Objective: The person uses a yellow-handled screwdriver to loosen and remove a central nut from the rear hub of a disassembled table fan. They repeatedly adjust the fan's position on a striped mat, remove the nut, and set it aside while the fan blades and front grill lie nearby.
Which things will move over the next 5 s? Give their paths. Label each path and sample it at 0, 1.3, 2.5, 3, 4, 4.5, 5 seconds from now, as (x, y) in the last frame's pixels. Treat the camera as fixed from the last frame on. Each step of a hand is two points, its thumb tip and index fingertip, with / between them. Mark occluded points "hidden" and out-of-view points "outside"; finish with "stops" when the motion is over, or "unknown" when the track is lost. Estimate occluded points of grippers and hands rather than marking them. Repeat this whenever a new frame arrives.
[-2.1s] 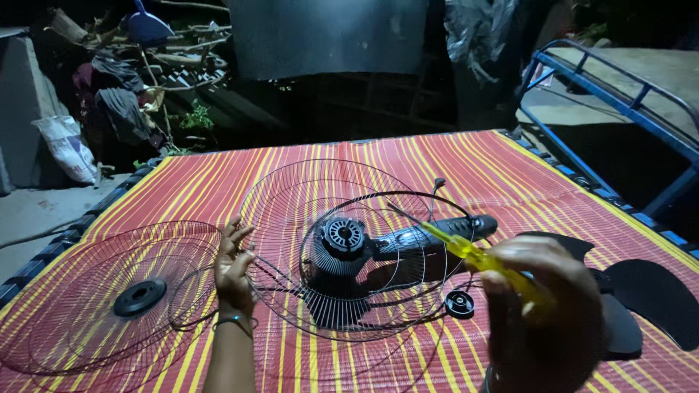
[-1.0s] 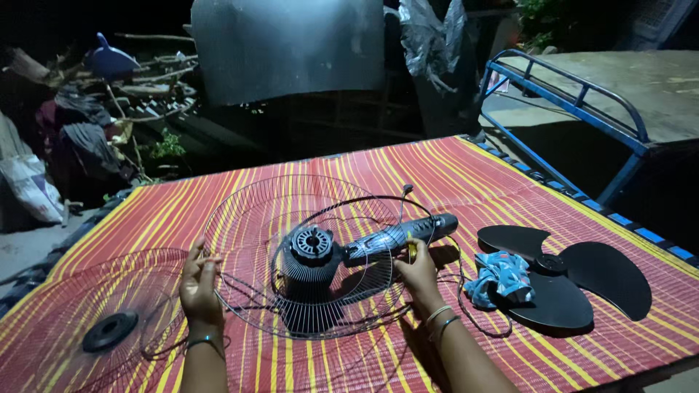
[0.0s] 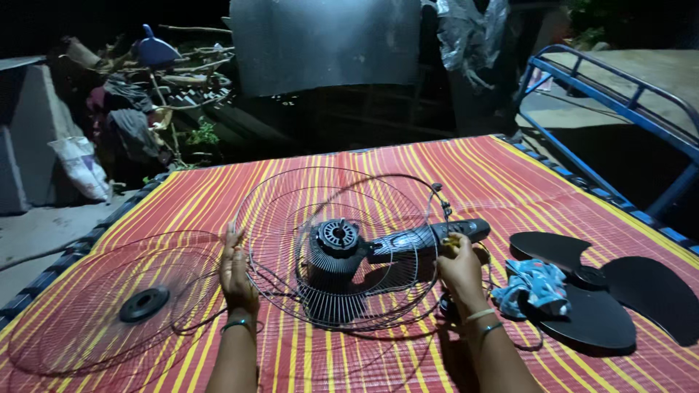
yellow-handled screwdriver: (451, 242) (377, 262) (387, 261) (391, 263) (384, 252) (367, 261) (367, 274)
black fan body with rear grill: (337, 242) (336, 251) (342, 256) (346, 257) (342, 252) (332, 258) (334, 258)
black grill rim ring: (369, 249) (263, 291) (204, 217) (89, 335) (137, 290) stops
left hand: (240, 251)/(232, 227) (274, 257)/(262, 232) (156, 326)/(164, 294) (149, 338)/(147, 327) (320, 307)/(303, 252) (301, 299)/(285, 244) (343, 299)/(306, 244)
right hand: (441, 258)/(451, 236) (382, 277)/(379, 256) (386, 266)/(385, 252) (388, 268)/(388, 254) (390, 262)/(386, 248) (378, 276)/(369, 256) (371, 280)/(374, 268)

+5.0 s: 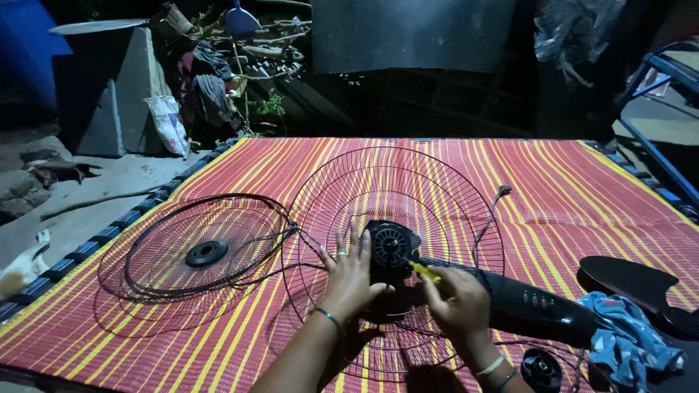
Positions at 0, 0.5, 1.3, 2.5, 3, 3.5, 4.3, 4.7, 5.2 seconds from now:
yellow-handled screwdriver: (423, 271) (424, 272) (421, 263) (414, 266) (408, 281) hidden hidden hidden hidden
left hand: (393, 290)/(363, 229) (391, 286)/(366, 228) (391, 284)/(365, 227) (406, 273)/(395, 248) (396, 280)/(414, 248) (402, 282)/(415, 248) (409, 288)/(414, 247) stops
right hand: (426, 277)/(431, 266) (426, 281)/(428, 268) (428, 277)/(429, 263) (418, 281)/(418, 261) (412, 285)/(408, 264) (413, 289)/(408, 266) (417, 286)/(408, 267) (416, 287)/(408, 267) (418, 285)/(414, 263)

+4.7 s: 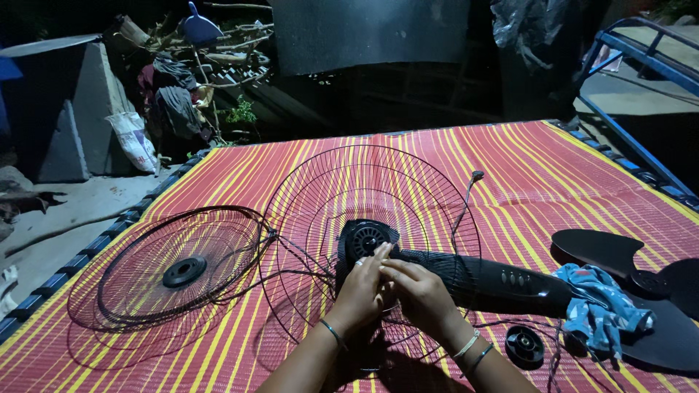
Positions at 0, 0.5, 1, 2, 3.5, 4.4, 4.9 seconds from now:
right hand: (393, 284)/(383, 265) (395, 281)/(389, 260) (395, 284)/(386, 263) (402, 282)/(396, 265) (401, 278)/(402, 259) (403, 274)/(400, 258) (403, 278)/(405, 253)

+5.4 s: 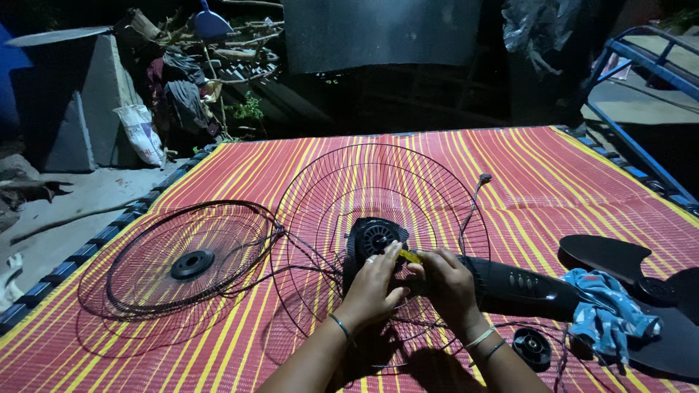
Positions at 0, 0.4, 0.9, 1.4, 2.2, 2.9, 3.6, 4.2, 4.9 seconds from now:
yellow-handled screwdriver: (408, 255) (404, 257) (431, 246) (426, 250) (424, 250) (421, 252) (437, 241) (415, 249) (414, 253)
left hand: (405, 291)/(397, 242) (402, 290)/(396, 241) (380, 257)/(375, 236) (380, 256)/(373, 235) (375, 257)/(369, 235) (378, 256)/(370, 234) (369, 252)/(361, 233) (377, 259)/(369, 234) (379, 262)/(371, 237)
right hand: (410, 271)/(416, 252) (411, 268)/(414, 256) (452, 246)/(448, 245) (444, 251)/(444, 245) (441, 252)/(440, 247) (440, 254)/(440, 248) (448, 247)/(451, 244) (428, 258)/(431, 251) (426, 262)/(431, 258)

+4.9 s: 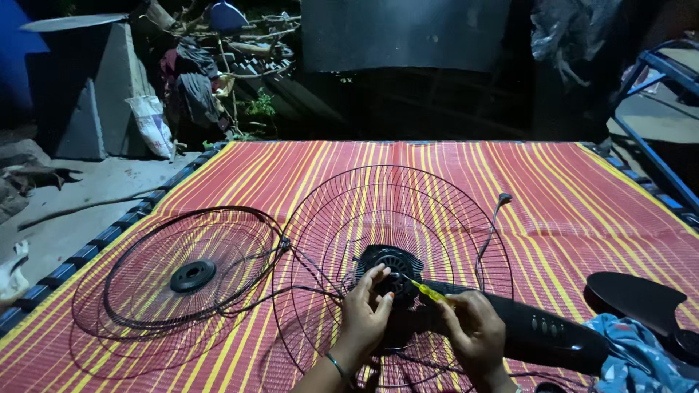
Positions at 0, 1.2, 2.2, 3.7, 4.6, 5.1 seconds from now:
yellow-handled screwdriver: (429, 293) (425, 292) (427, 292) (416, 303) (422, 302) (408, 326)
left hand: (389, 297)/(382, 269) (390, 294)/(384, 266) (391, 295)/(384, 267) (361, 284)/(354, 261) (370, 287)/(363, 262) (406, 322)/(414, 293)
right hand: (443, 304)/(448, 300) (435, 309)/(441, 296) (441, 306)/(446, 295) (428, 326)/(428, 308) (438, 324)/(430, 296) (412, 333)/(407, 311)

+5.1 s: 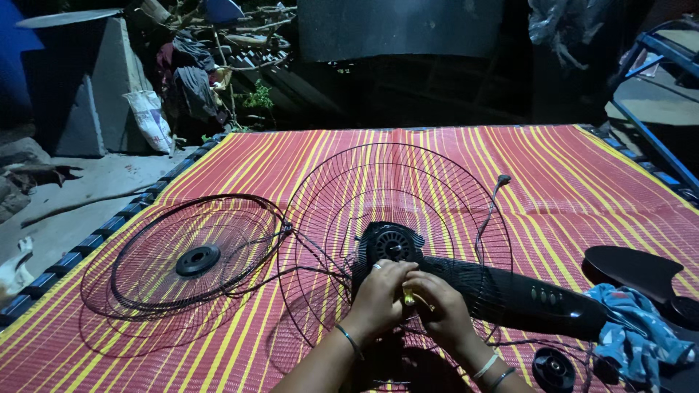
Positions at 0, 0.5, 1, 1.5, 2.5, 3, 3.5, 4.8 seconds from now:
yellow-handled screwdriver: (408, 296) (406, 284) (403, 283) (404, 279) (404, 271) (404, 268) (408, 269) (410, 270)
left hand: (406, 293)/(413, 264) (401, 282)/(405, 261) (404, 279)/(408, 255) stops
right hand: (412, 303)/(408, 282) (410, 294)/(408, 274) (407, 294)/(406, 274) (414, 295)/(406, 271) (416, 295)/(407, 271) (416, 287)/(413, 267) (422, 286)/(417, 264) (415, 283)/(418, 265)

